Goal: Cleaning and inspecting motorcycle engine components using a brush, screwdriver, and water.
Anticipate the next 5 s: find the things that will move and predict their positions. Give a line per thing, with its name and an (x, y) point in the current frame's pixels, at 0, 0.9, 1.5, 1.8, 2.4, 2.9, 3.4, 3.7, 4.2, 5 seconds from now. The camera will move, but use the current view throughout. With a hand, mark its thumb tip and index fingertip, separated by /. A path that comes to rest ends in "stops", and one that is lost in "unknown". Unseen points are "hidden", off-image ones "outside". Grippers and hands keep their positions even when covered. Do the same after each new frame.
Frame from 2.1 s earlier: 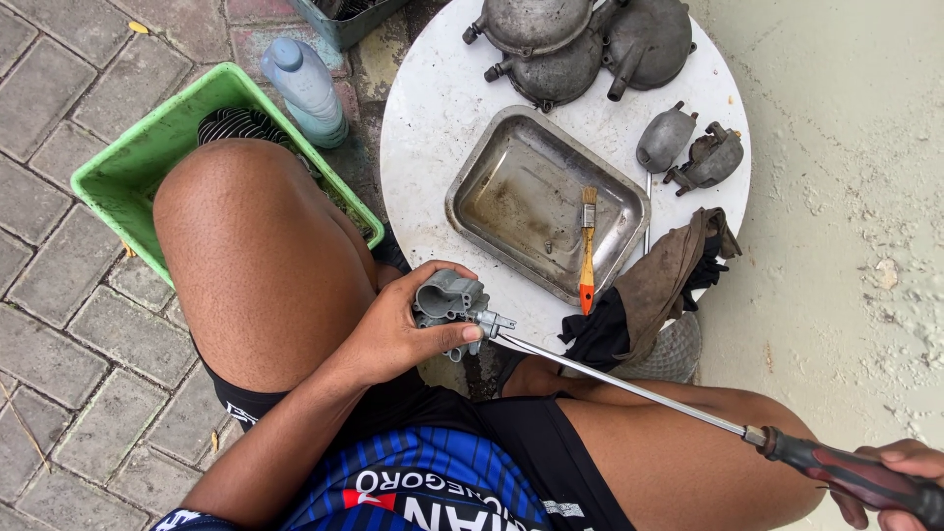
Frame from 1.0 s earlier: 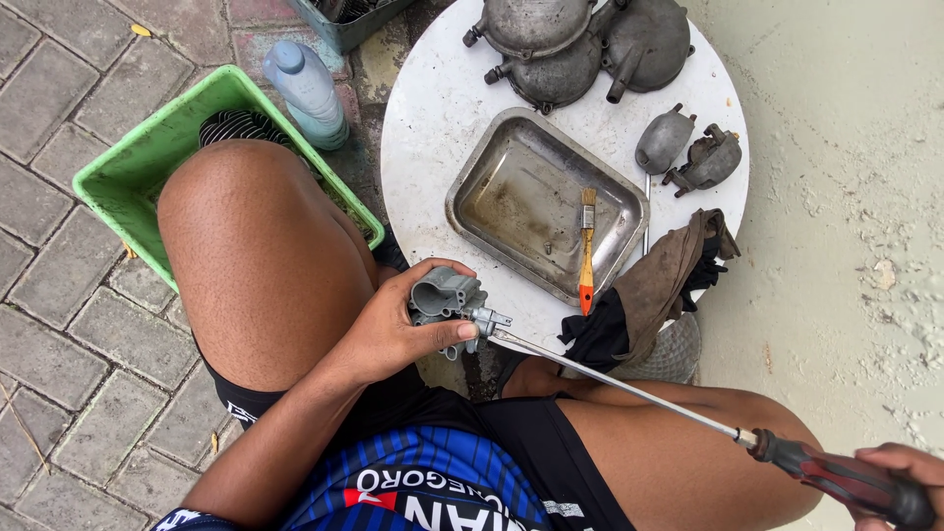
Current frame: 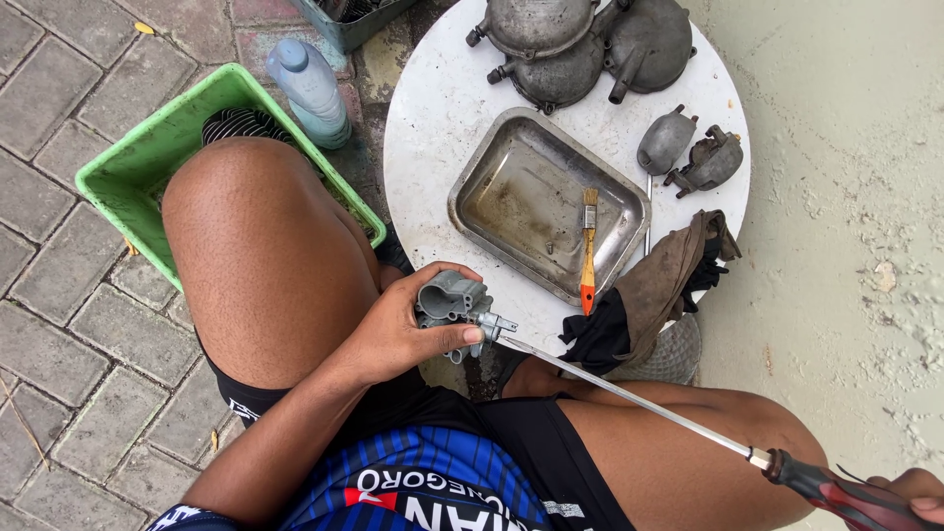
grey carburetor body: (457, 308) (467, 317) (475, 332) (478, 333) (472, 334) (475, 334) (476, 333) (472, 334) (479, 333) (491, 329)
long screwdriver with red and black handle: (758, 457) (836, 405) (834, 273) (786, 259) (694, 223) (601, 193) stops
brown and black rag: (652, 294) (652, 294) (652, 294) (652, 294) (652, 294) (648, 292) (666, 288) (697, 312) (716, 340) (606, 375)
left hand: (482, 335)/(478, 287) (462, 337)/(490, 281) (461, 348)/(509, 292) (466, 346)/(512, 293) (458, 352)/(508, 298) (467, 349)/(511, 297) (467, 348)/(509, 295) (463, 343)/(505, 293) (471, 340)/(512, 293) (483, 336)/(522, 291)
right hand: (926, 503)/(893, 523) (932, 495)/(891, 500) (840, 327)/(852, 338) (771, 322)/(793, 328) (700, 271)/(718, 260) (705, 234)/(705, 258) (736, 282)/(727, 294) (788, 337)/(788, 337) (838, 378)/(814, 341) (637, 408)/(628, 389)

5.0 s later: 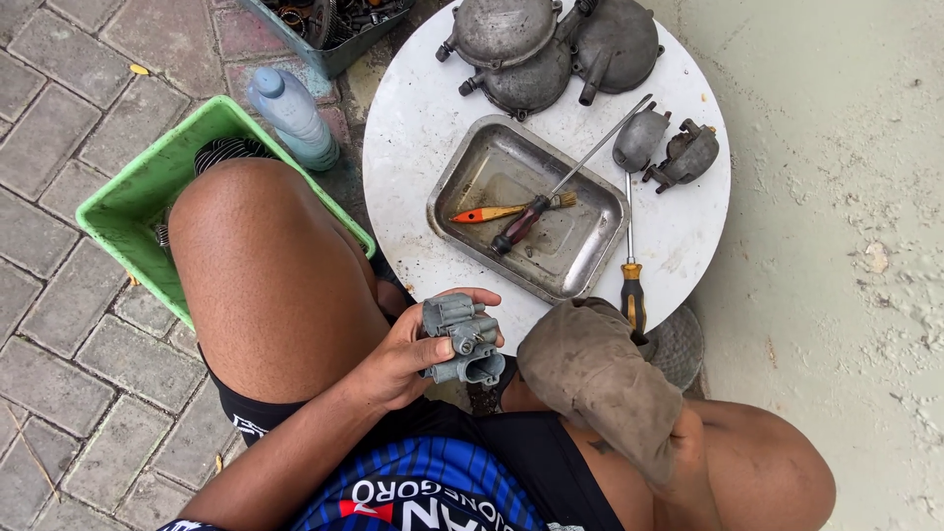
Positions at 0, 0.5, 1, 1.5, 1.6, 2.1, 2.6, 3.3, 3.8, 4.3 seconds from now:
grey carburetor body: (462, 339) (490, 348) (496, 363) (490, 381) (485, 379) (499, 399) (468, 365) (540, 387) (568, 389) (525, 387)
brown and black rag: (597, 381) (547, 382) (562, 357) (576, 380) (573, 371) (537, 342) (592, 358) (594, 377) (509, 376) (568, 379)
left hand: (451, 346)/(495, 300) (490, 378)/(522, 331) (501, 396)/(533, 335) (487, 361)/(528, 372) (482, 354)/(528, 359) (507, 386)/(520, 389) (449, 372)/(512, 316) (536, 452)/(539, 316) (473, 336)/(505, 305) (530, 468)/(550, 317)
right hand: (632, 413)/(623, 394) (585, 492)/(587, 470) (512, 408)/(530, 375) (579, 400)/(585, 390) (559, 411)/(571, 384) (545, 387)/(535, 368) (558, 394)/(569, 370) (559, 367)/(540, 338) (585, 326)/(541, 306) (573, 324)/(518, 330)

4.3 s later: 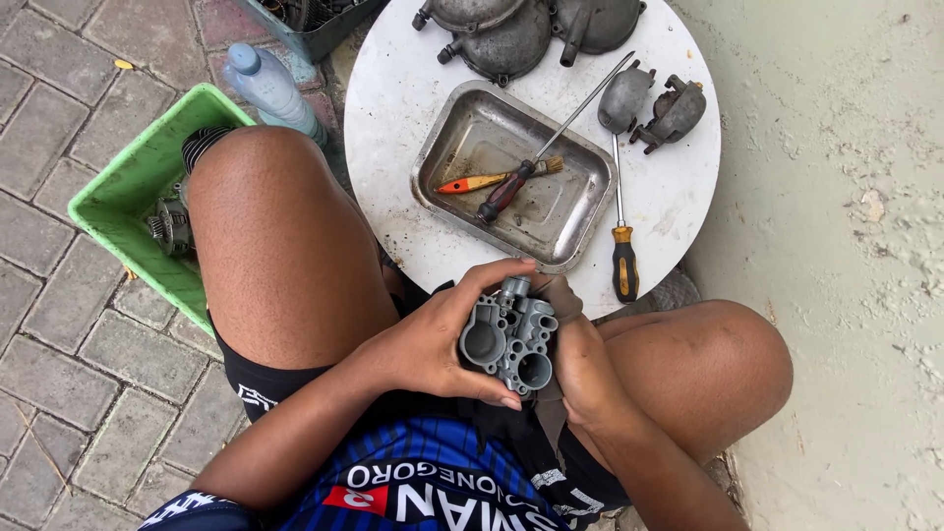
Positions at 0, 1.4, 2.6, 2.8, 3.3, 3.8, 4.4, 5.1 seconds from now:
grey carburetor body: (509, 338) (487, 303) (451, 280) (457, 287) (440, 310) (432, 364) (457, 354) (489, 325)
brown and black rag: (555, 332) (528, 349) (549, 327) (522, 318) (513, 313) (502, 350) (502, 317) (524, 335)
left hand: (515, 414)/(528, 263) (494, 315)/(501, 256) (469, 319)/(461, 243) (441, 278)/(474, 248) (414, 302)/(438, 278) (401, 321)/(428, 345) (430, 287)/(477, 305) (477, 363)/(480, 297)
right hand: (556, 274)/(502, 287) (500, 353)/(495, 319) (552, 320)/(540, 317) (496, 339)/(499, 344) (476, 352)/(482, 323) (441, 407)/(464, 309) (496, 307)/(481, 298) (534, 300)/(520, 288)

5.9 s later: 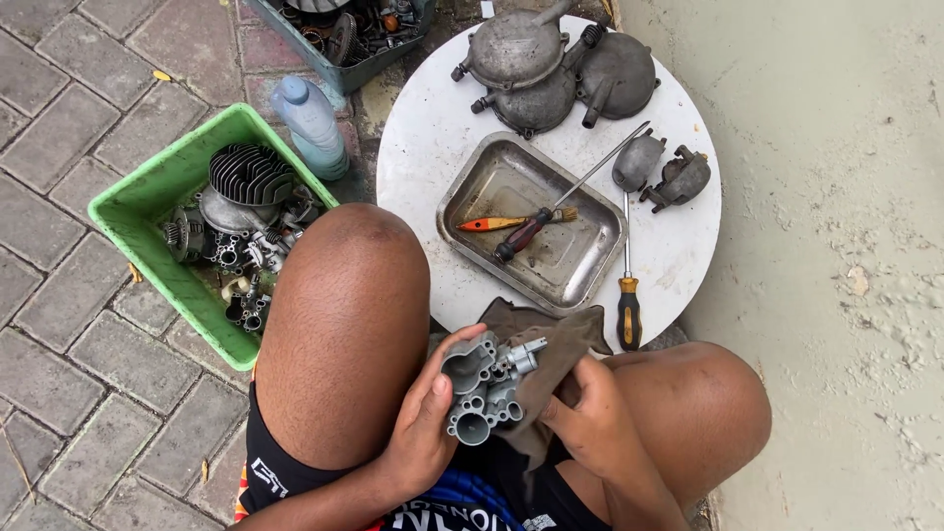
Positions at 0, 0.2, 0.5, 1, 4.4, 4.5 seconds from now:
grey carburetor body: (484, 383) (490, 384) (506, 385) (511, 368) (234, 261) (234, 261)
brown and black rag: (549, 361) (531, 384) (546, 355) (589, 377) (640, 285) (640, 285)
left hand: (442, 374)/(480, 327) (463, 384)/(474, 317) (517, 424)/(494, 326) (497, 405)/(503, 296) (258, 281)/(222, 282) (254, 280)/(218, 276)
right hand: (536, 380)/(531, 340) (520, 382)/(511, 340) (534, 387)/(525, 348) (579, 370)/(564, 349) unknown

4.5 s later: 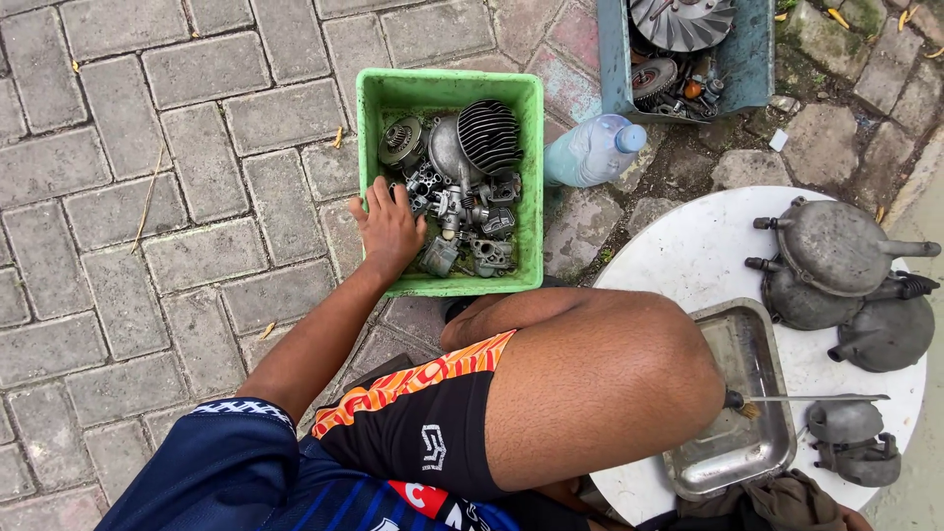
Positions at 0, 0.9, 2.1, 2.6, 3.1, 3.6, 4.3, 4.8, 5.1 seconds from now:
round metal engine cover with spout: (835, 248) (840, 250) (896, 321) (740, 421) (659, 446) (601, 254) (590, 256) (596, 271) (576, 254)
plastic bottle with blue cap: (590, 152) (590, 152) (590, 152) (590, 152) (590, 152) (590, 152) (599, 130) (635, 132) (716, 153)
left hand: (419, 220)/(398, 197) (849, 310)/(888, 226) outside (788, 449)/(818, 411) (688, 452)/(690, 409) (586, 261)/(567, 220) (564, 243)/(543, 203) (563, 243)/(545, 209) (524, 218)/(531, 190)

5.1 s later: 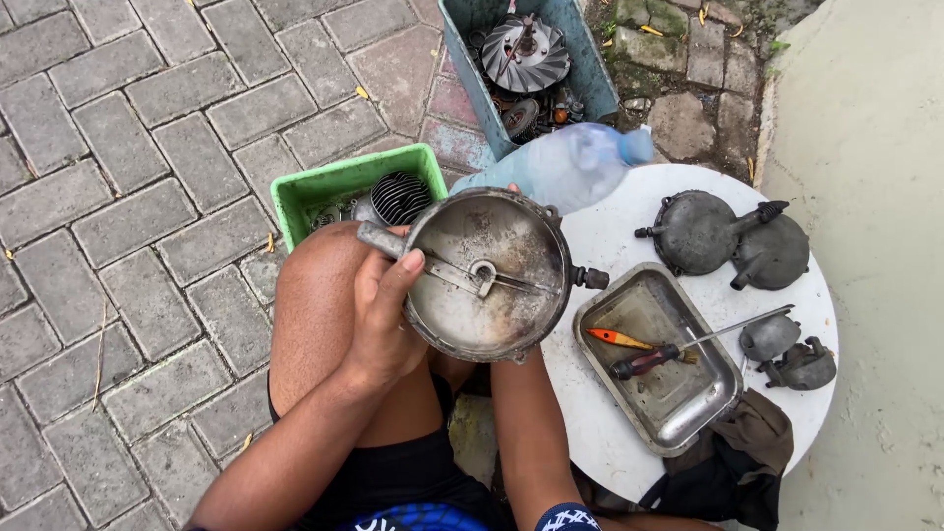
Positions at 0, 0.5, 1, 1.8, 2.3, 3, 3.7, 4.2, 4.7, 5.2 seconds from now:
round metal engine cover with spout: (485, 274) (508, 285) (608, 332) (639, 378) (641, 367) (650, 370) (658, 372) (691, 431) (704, 400) (681, 407)
plastic bottle with blue cap: (553, 170) (644, 334) outside outside outside outside outside outside outside outside
left hand: (414, 256)/(421, 236) (456, 282)/(442, 262) (576, 317)/(565, 301) (623, 352)/(610, 340) (626, 347)/(612, 331) (623, 333)/(597, 317) (637, 349)/(619, 332) (673, 379)/(670, 396) (675, 371)/(668, 352) (635, 374)/(682, 390)
right hand: (553, 208)/(539, 211) (645, 352)/(628, 305) outside/(630, 528) outside outside outside outside outside outside outside

